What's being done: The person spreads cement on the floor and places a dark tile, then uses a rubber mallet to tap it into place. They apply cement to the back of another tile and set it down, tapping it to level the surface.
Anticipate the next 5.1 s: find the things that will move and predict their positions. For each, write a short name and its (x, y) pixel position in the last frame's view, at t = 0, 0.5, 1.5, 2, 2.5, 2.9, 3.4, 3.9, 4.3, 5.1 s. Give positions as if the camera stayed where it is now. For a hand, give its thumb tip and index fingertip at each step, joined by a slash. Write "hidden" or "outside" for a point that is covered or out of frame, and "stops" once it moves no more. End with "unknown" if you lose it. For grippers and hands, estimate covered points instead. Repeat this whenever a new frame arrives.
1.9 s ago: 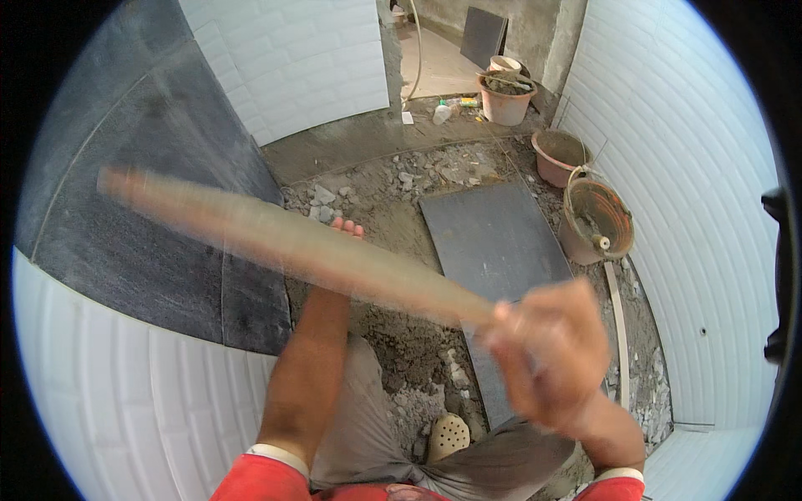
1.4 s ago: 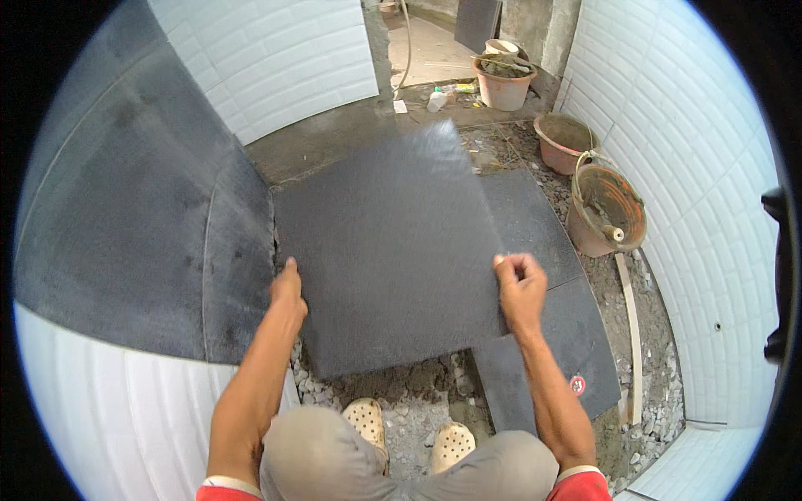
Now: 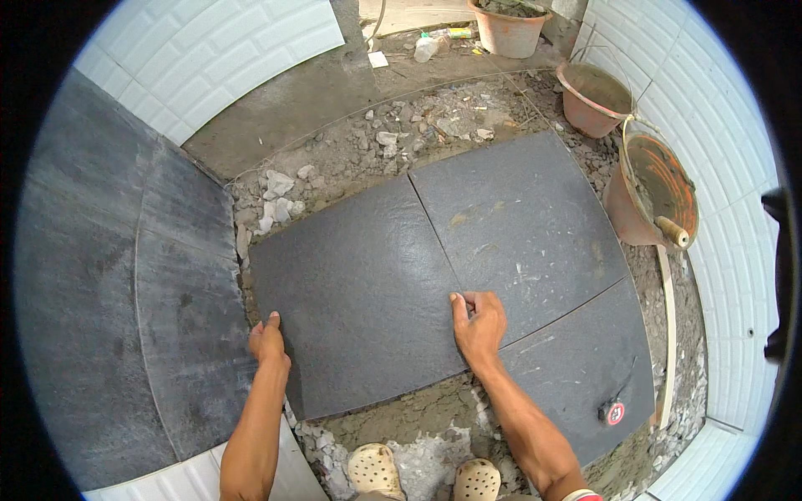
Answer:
left hand: (275, 312)/(266, 319) (273, 309)/(262, 319) (346, 334)/(303, 285) (343, 335)/(300, 290) (329, 335)/(294, 286) (312, 319)/(284, 274) (302, 306)/(279, 263) (312, 329)/(289, 283) (314, 331)/(290, 285) (323, 339)/(295, 291)
right hand: (455, 297)/(464, 300) (456, 297)/(465, 301) (457, 299)/(467, 298) (457, 297)/(464, 297) (518, 328)/(521, 316) (654, 453)/(658, 447) outside outside outside outside

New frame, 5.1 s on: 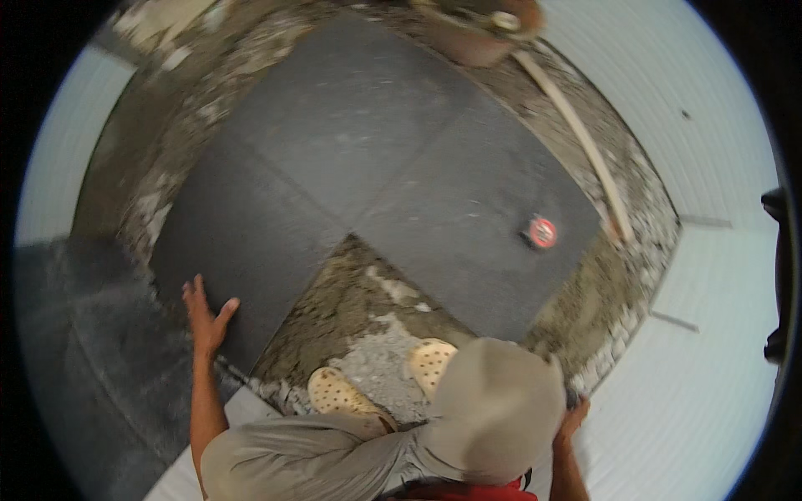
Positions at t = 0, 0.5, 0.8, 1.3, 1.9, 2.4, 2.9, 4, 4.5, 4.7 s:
rubber mallet with wooden handle: (573, 400) (562, 317) (529, 201) (206, 233) (212, 246) (213, 272) (250, 288) (267, 286) (215, 255) (186, 226)
left hand: (234, 303)/(196, 279) (249, 320)/(197, 279) (251, 319)/(200, 277) (255, 320)/(204, 277) (254, 319)/(202, 278) (250, 318)/(199, 279) (249, 319)/(200, 280) (246, 320)/(202, 275) (246, 326)/(201, 278) (249, 311)/(201, 266)
right hand: (558, 395)/(583, 395) (576, 362)/(593, 360) (515, 271)/(514, 254) (251, 251)/(262, 238) (248, 267)/(262, 258) (267, 304)/(281, 292) (299, 311)/(310, 300) (311, 297)/(319, 288) (269, 284)/(283, 271) (234, 258)/(247, 245)

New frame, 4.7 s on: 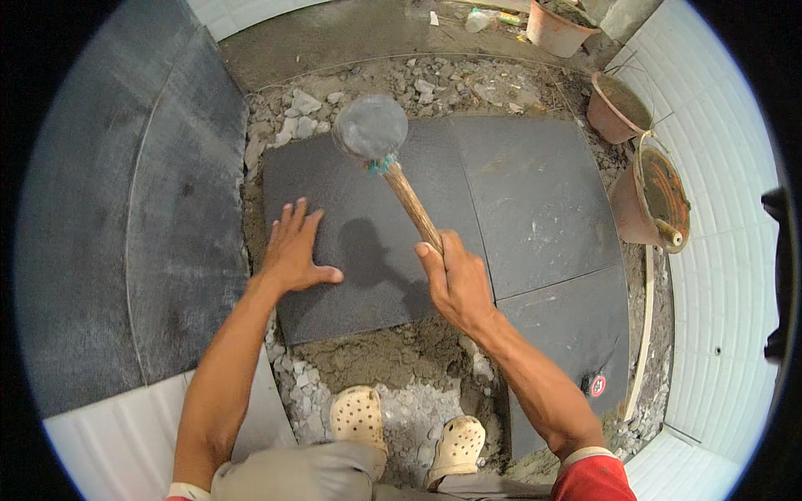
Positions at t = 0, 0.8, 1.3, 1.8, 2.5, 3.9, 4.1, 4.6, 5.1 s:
rubber mallet with wooden handle: (392, 173) (392, 179) (428, 279) (415, 288) (406, 248) (422, 283) (409, 295) (421, 277) (416, 293)
left hand: (338, 286)/(326, 207) (358, 297)/(345, 215) (353, 294)/(338, 212) unknown
right hand: (420, 248)/(432, 246) (416, 235)/(432, 243) (466, 331)/(482, 328) (448, 345)/(463, 343) (442, 312)/(457, 316) (457, 352)/(470, 348) (450, 353)/(464, 351) (456, 341)/(469, 342) (434, 341)/(441, 332)

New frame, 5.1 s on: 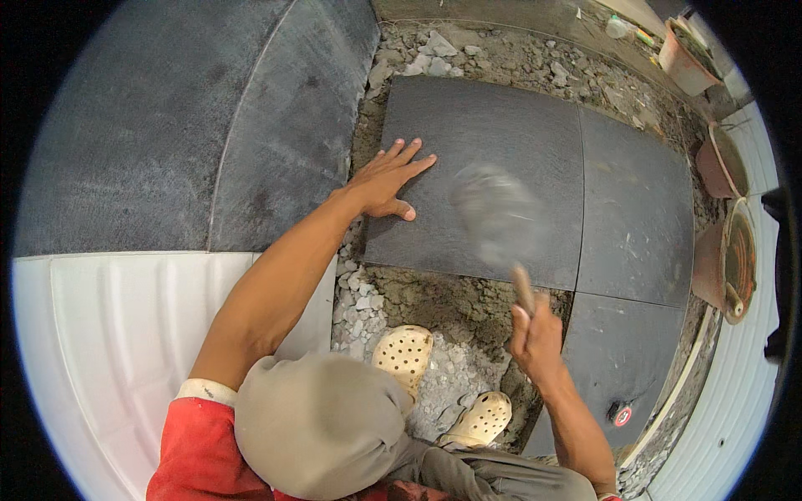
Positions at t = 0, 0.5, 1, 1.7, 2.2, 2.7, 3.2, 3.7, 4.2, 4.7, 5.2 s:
rubber mallet with wooden handle: (511, 254) (473, 245) (480, 250) (494, 212) (527, 140) (518, 138) (521, 174) (508, 227) (495, 206) (498, 111) (485, 120)
left hand: (411, 225)/(431, 159) (408, 222)/(433, 156) (407, 219)/(435, 159) (426, 228)/(439, 158) (441, 251)/(454, 169) unknown
right hand: (512, 306)/(520, 300) (495, 299)/(507, 300) (494, 302)/(506, 304) (518, 295)/(523, 289) (542, 219)/(549, 222) (533, 214)/(544, 219) (528, 261)/(537, 269) (517, 303)/(526, 306) (509, 286)/(520, 292) (518, 182)/(531, 188) (512, 195)/(524, 203)

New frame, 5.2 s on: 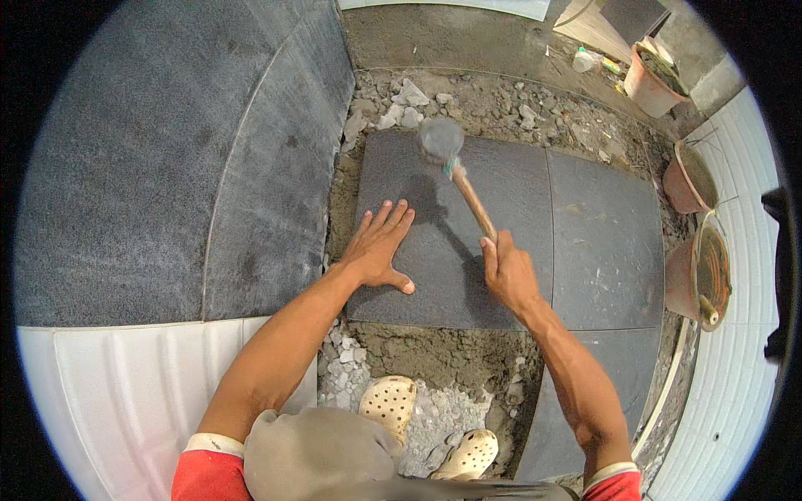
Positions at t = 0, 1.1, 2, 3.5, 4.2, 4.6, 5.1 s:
rubber mallet with wooden handle: (457, 174) (459, 261) (465, 279) (488, 219) (493, 184) (517, 216) (513, 246)
left hand: (410, 297)/(408, 211) (386, 276)/(391, 207) (387, 275)/(389, 204) unknown
right hand: (484, 246)/(496, 253) (484, 340)/(495, 340) (489, 344)/(502, 347) (507, 309)/(514, 311) (508, 273)/(518, 279) (521, 307)/(526, 309) (513, 315)/(525, 320)

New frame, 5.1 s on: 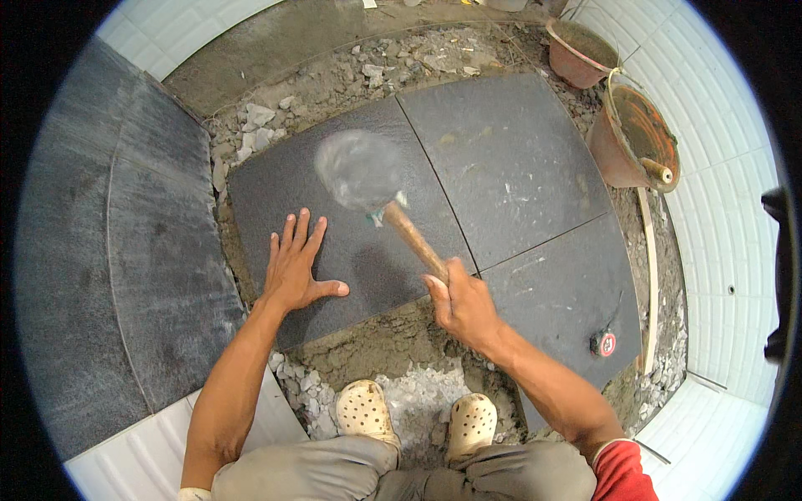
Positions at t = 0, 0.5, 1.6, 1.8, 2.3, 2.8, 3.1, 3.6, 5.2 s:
rubber mallet with wooden handle: (391, 210) (382, 205) (388, 193) (392, 189) (389, 216) (404, 237) (406, 257) (403, 270) (275, 163)
right hand: (425, 278)/(442, 276) (427, 281)/(443, 282) (426, 259)/(443, 264) (429, 264)/(445, 266) (431, 280)/(448, 284) (439, 302)/(453, 302) (443, 321)/(459, 320) (445, 333)/(459, 332) (334, 210)/(354, 210)

